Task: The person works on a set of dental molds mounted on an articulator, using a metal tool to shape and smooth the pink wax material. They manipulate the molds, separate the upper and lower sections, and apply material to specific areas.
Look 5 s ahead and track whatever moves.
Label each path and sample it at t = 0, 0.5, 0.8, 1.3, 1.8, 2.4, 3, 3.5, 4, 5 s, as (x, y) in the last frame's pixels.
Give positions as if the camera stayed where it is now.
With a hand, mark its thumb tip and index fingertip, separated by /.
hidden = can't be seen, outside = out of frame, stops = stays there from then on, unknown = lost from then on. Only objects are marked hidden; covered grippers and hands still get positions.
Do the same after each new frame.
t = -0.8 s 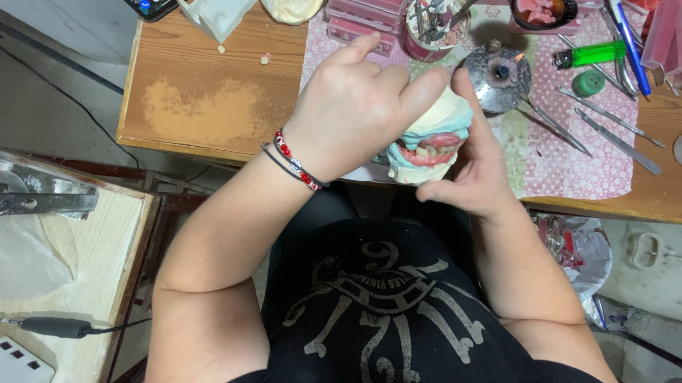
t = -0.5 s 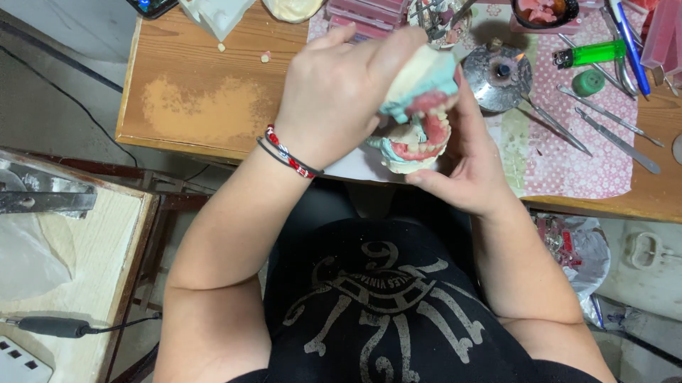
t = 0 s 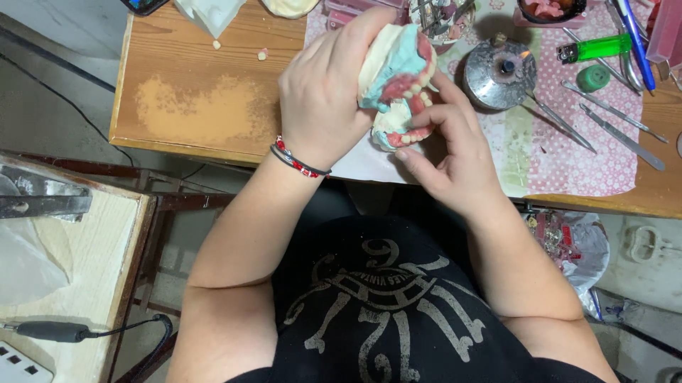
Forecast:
dental molds on hinged articulator: (399, 90) (402, 83) (402, 83) (401, 82) (400, 82) (389, 79) (433, 138) (428, 149) stops
metal wax carving tool: (564, 124) (564, 124) (564, 124) (564, 124) (564, 124) (564, 124) (608, 110) (657, 82) (640, 82) (621, 78)
left hand: (426, 89)/(388, 18) (384, 79)/(388, 15) (375, 83)/(390, 17) (380, 80)/(390, 20) (367, 85)/(385, 20) (398, 51)/outside (457, 114)/(451, 52) (449, 130)/(449, 78) (457, 131)/(453, 83) (446, 110)/(448, 85)
right hand: (398, 147)/(414, 125) (399, 143)/(406, 136) (397, 144)/(406, 135) (394, 145)/(403, 135) (395, 145)/(404, 134) (564, 120)/(574, 124) (600, 129)/(589, 115) (595, 87)/(584, 88) (585, 85)/(559, 79) (579, 88)/(559, 83)

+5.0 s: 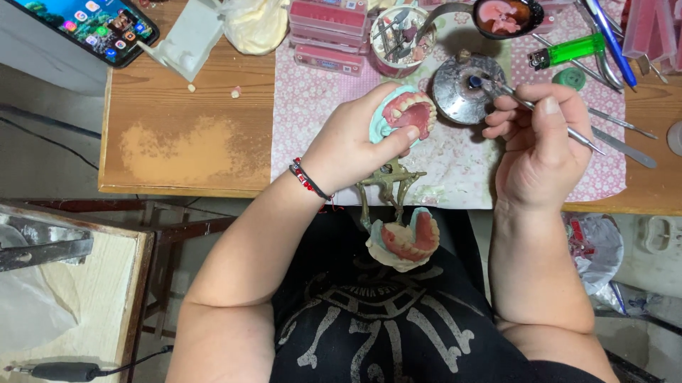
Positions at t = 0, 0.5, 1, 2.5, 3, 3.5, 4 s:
metal wax carving tool: (543, 115) (421, 175) (391, 176) (364, 181) (365, 174) (358, 162) (337, 170)
right hand: (545, 99)/(526, 94) (422, 153)/(454, 165) (413, 157)/(440, 171) (401, 143)/(422, 175) (404, 144)/(424, 168) (400, 141)/(420, 153) (399, 141)/(421, 156)

